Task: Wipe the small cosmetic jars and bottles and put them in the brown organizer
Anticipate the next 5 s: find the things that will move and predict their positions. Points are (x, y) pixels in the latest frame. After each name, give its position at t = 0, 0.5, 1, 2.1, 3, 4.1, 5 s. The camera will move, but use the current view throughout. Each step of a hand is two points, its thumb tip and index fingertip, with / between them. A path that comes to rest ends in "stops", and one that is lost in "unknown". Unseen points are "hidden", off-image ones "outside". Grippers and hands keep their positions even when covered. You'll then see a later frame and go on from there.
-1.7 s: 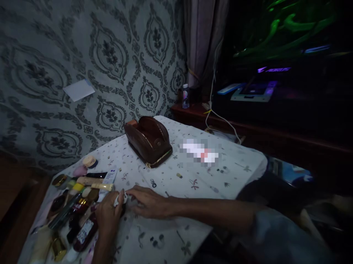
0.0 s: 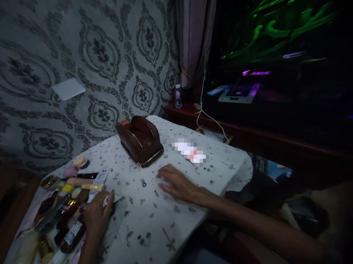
dark red jar with metallic lid: hidden hidden hidden (114, 204) hidden (119, 201) (126, 197)
white wipe: (110, 199) (113, 198) (114, 197) (99, 197) (116, 199) (113, 195) (121, 200)
left hand: (113, 194)/(110, 202) (113, 193)/(111, 202) (113, 194)/(111, 201) (95, 191)/(102, 194) (109, 202)/(115, 203) (121, 202)/(115, 189) (120, 204)/(124, 195)
right hand: (160, 184)/(156, 177) (123, 209)/(121, 200) (124, 209)/(123, 200) (116, 215)/(112, 200) (116, 207)/(115, 197) (119, 210)/(116, 197) (119, 206)/(110, 189)

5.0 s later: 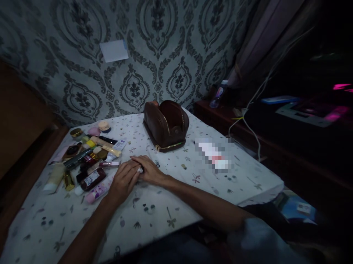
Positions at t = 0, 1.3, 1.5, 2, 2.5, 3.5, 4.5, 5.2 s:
dark red jar with metallic lid: (141, 169) (134, 167) (135, 167) (136, 165) (137, 163) (135, 162) (133, 167) (138, 163)
white wipe: (139, 170) (128, 161) (130, 161) (126, 165) (124, 163) (139, 167) (124, 168) (129, 171)
left hand: (137, 173)/(143, 167) (126, 165)/(132, 160) (127, 165)/(133, 160) (126, 163)/(131, 159) (126, 164)/(128, 161) (139, 170)/(141, 170) (123, 161)/(122, 166) (129, 165)/(129, 168)
right hand: (133, 174)/(129, 158) (133, 167)/(131, 156) (134, 172)/(131, 156) (132, 174)/(141, 165) (134, 169)/(136, 160) (139, 168)/(132, 156) (133, 179)/(128, 156) (135, 173)/(134, 153)

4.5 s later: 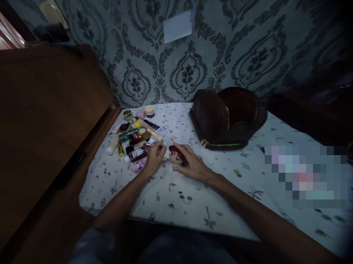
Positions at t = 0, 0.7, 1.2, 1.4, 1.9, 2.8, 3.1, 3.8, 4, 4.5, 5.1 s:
white wipe: (166, 153) (172, 157) (170, 151) (174, 151) (176, 148) (176, 149) stops
left hand: (166, 146)/(165, 150) (173, 152)/(172, 155) (169, 145)/(169, 146) (173, 149)/(176, 148) (173, 150)/(177, 146) (172, 153)/(176, 148) stops
right hand: (174, 165)/(173, 143) (175, 160)/(177, 141) (176, 159)/(177, 147) (178, 157)/(177, 146) (177, 158)/(175, 143) (178, 157)/(178, 146) (177, 159)/(175, 145) (176, 159)/(179, 147) (176, 159)/(180, 151) (176, 161)/(177, 148) (177, 161)/(177, 149)

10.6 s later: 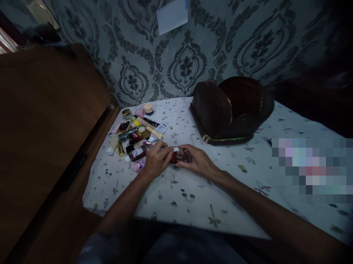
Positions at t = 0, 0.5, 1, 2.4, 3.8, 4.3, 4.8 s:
white wipe: (176, 150) (175, 148) (172, 150) (164, 168) hidden hidden hidden
left hand: (172, 151)/(175, 149) (171, 150)/(174, 148) (171, 149)/(174, 150) (168, 145)/(167, 143) unknown

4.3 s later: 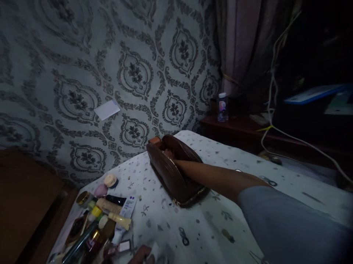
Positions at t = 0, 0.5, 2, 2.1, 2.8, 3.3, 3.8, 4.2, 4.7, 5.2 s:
white wipe: hidden hidden outside outside hidden hidden hidden outside (156, 260) (143, 244)
olive jar with gold lid: (83, 199) (83, 199) (83, 199) (83, 199) (83, 198) (78, 195) (154, 254) (152, 254) (169, 248) (158, 249)

